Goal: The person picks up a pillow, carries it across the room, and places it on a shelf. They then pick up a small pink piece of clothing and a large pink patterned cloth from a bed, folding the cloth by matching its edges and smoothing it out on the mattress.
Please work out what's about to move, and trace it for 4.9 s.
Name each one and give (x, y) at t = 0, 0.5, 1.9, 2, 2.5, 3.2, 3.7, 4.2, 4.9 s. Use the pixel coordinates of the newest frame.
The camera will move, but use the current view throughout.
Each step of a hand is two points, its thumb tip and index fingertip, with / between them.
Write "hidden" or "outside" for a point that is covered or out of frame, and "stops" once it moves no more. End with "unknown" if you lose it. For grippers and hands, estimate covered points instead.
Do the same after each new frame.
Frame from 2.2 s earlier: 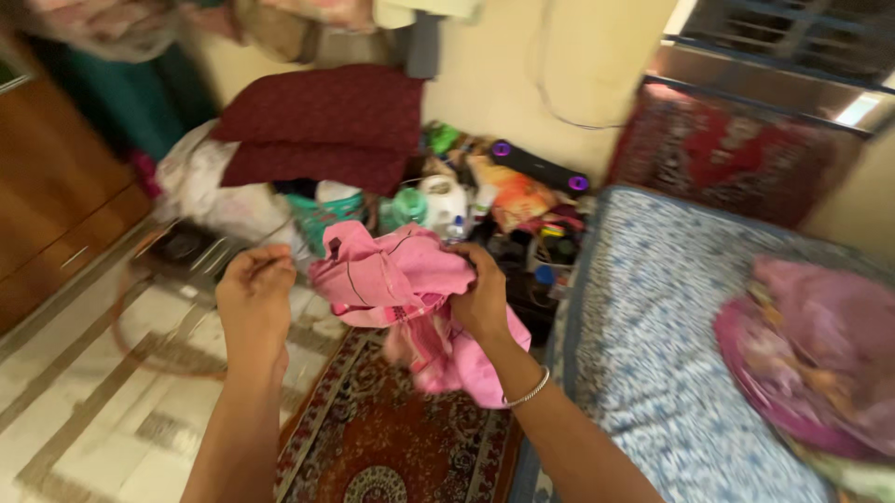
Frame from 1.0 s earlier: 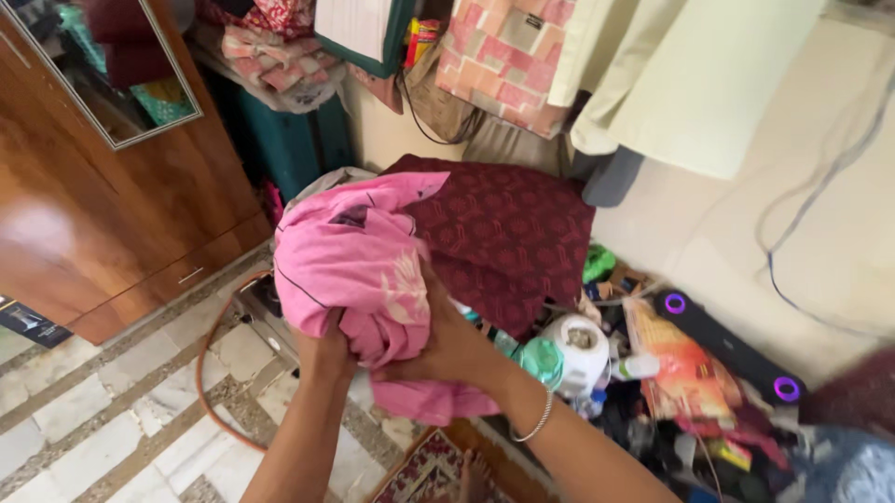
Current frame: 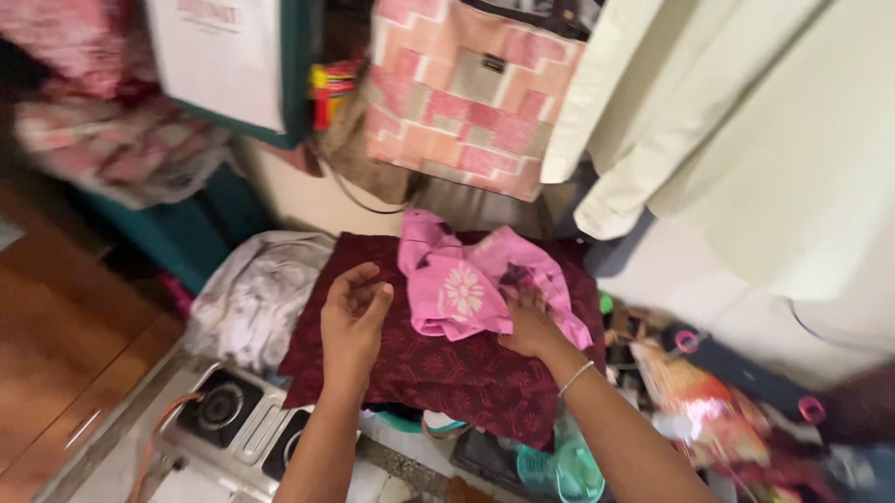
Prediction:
small pink garment with white flower print: (473, 282) (490, 264) hidden hidden hidden hidden hidden hidden hidden
left hand: (386, 290)/(373, 272) (531, 287)/(527, 275) outside outside unknown
right hand: (500, 343)/(505, 288) (610, 390)/(641, 336) unknown

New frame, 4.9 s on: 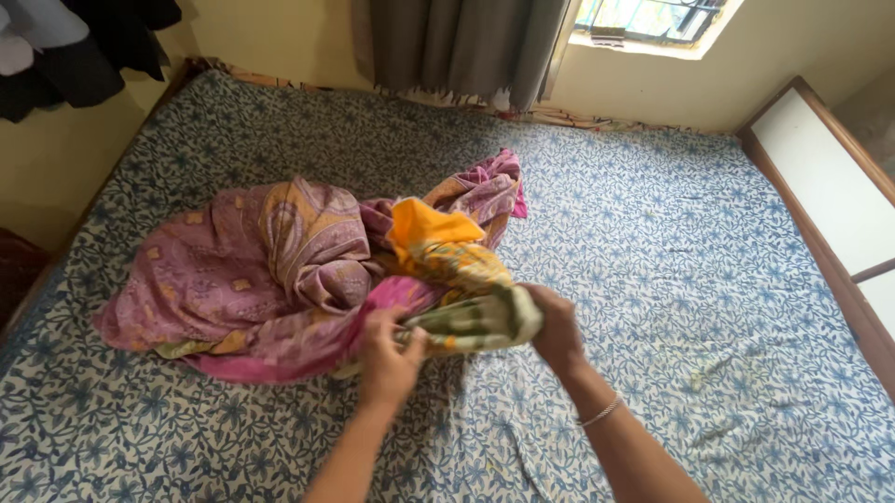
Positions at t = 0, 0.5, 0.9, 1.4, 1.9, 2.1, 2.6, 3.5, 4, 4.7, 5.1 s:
large pink patterned cloth: (280, 279) (354, 278) (373, 285) (384, 285) (351, 281) (394, 277) (392, 288) (386, 295) (383, 247) (423, 319) (423, 316)
green and orange patterned cloth: (461, 286) (602, 334) (561, 362) (559, 346) (634, 340) (642, 349) (654, 358) (663, 363) (646, 332) (674, 348) (678, 354)
left hand: (420, 328)/(403, 307) (484, 325)/(484, 316) (491, 323)/(490, 313) (396, 249)/(397, 281) (224, 190)/(235, 195) (364, 241)/(366, 247) (480, 386)/(487, 366) (489, 376)/(495, 326) (243, 147)/(247, 139) (483, 350)/(488, 309) (444, 338)/(451, 322)
right hand: (509, 306)/(508, 286) (749, 355)/(771, 347) (593, 376)/(600, 358) (658, 319)/(654, 299) (851, 341)/(864, 343) (700, 338)/(725, 327) (520, 404)/(512, 380) (603, 343)/(601, 330) outside (516, 387)/(526, 339) (572, 350)/(576, 341)

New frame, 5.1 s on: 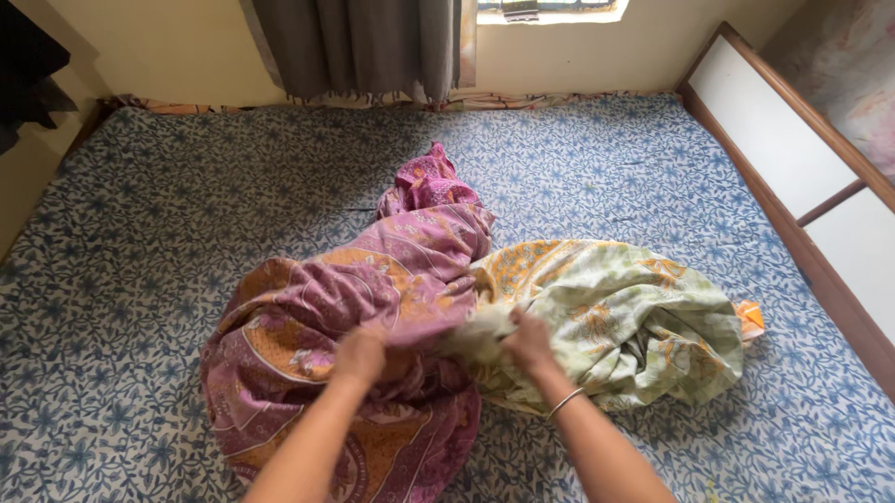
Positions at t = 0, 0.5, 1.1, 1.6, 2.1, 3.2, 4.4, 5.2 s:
large pink patterned cloth: (357, 321) (351, 304) (360, 306) (363, 309) (373, 318) (317, 325) (400, 417) (367, 445)
green and orange patterned cloth: (608, 321) (635, 274) (621, 333) (614, 339) (691, 299) (692, 349) stops
left hand: (375, 341)/(382, 324) (51, 267)/(58, 253) (419, 360)/(415, 331) (404, 353)/(417, 348) (186, 292)/(183, 290) (468, 396)/(425, 347) (359, 435)/(343, 423) outside/(246, 449)
right hand: (508, 333)/(511, 323) outside (493, 376)/(516, 327) (569, 368)/(570, 356) outside (453, 330)/(446, 314) (593, 373)/(586, 354) (667, 297)/(657, 279)

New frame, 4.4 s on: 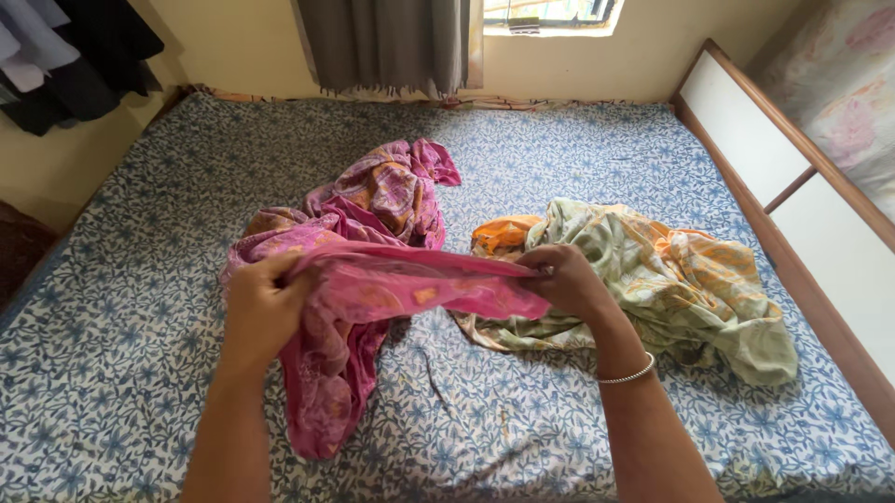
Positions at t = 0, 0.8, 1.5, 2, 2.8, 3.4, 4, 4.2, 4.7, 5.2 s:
large pink patterned cloth: (357, 279) (330, 290) (290, 306) (285, 260) (280, 280) (269, 302) (270, 275) (281, 284) (318, 280) (342, 287)
left hand: (321, 268)/(313, 265) (240, 319)/(249, 271) (282, 201)/(301, 222) outside (159, 141)/(185, 142) (289, 190)/(300, 187) outside outside (52, 268)/(24, 231) (130, 245)/(125, 235)
right hand: (517, 283)/(513, 270) (572, 222)/(568, 210) (394, 270)/(402, 251) (390, 214)/(403, 205) (393, 185)/(390, 163) (311, 237)/(323, 211) (557, 219)/(573, 225) (529, 220)/(533, 216) (589, 223)/(600, 227) (584, 260)/(594, 261)

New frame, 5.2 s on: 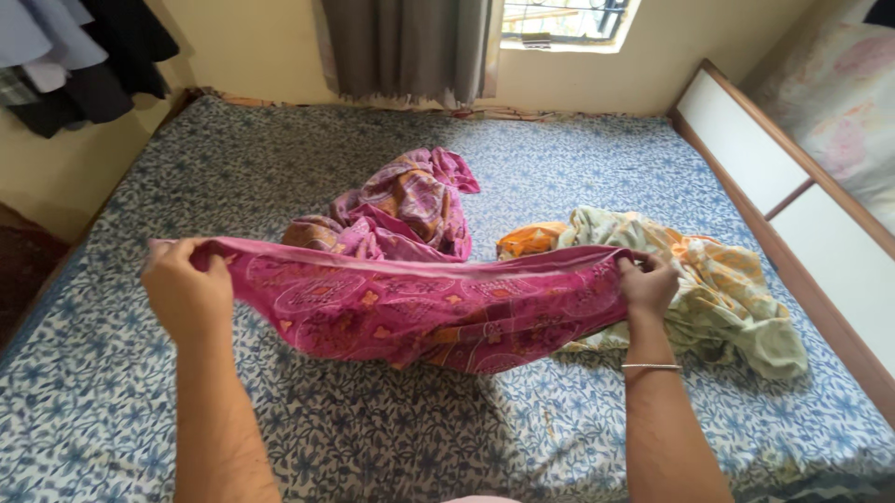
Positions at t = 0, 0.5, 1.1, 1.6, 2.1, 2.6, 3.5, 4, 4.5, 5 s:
large pink patterned cloth: (413, 286) (415, 294) (378, 268) (413, 255) (320, 294) (273, 273) (388, 296) (407, 298) (407, 285) (435, 275)
left hand: (218, 249)/(213, 240) (300, 231)/(284, 259) (463, 302)/(450, 265) (347, 228)/(355, 211) outside outside (160, 355)/(168, 358) (197, 333)/(196, 339) (164, 315)/(166, 310) (324, 282)/(336, 272)
right hand: (623, 255)/(631, 256) (570, 262)/(578, 251) (458, 281)/(467, 286) (531, 245)/(530, 224) (495, 345)/(496, 337) (471, 280)/(479, 270) (543, 416)/(550, 412) (573, 374)/(565, 363) (568, 341)/(576, 345) (495, 352)/(495, 336)

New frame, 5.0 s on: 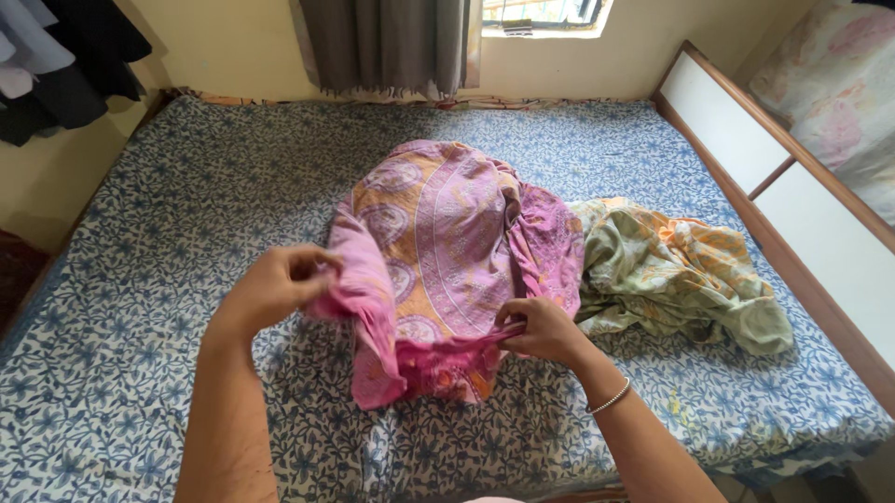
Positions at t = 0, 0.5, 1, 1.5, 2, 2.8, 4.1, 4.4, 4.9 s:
large pink patterned cloth: (441, 265) (435, 245) (428, 256) (393, 252) (366, 255) (335, 254) (404, 221) (409, 237) (355, 251)
left hand: (331, 280)/(341, 269) (448, 305)/(451, 286) (352, 260)/(356, 259) (164, 211)/(170, 218) (70, 230)/(77, 243) (266, 220)/(292, 236) (388, 291)/(353, 270) (327, 235)/(328, 232) (103, 228)/(107, 257)
right hand: (503, 339)/(503, 323) (451, 301)/(454, 306) (474, 281)/(472, 269) (490, 343)/(500, 332) (501, 317)/(513, 313) (391, 252)/(389, 238) (387, 271)/(394, 254) (417, 300)/(435, 291) (521, 354)/(520, 358)

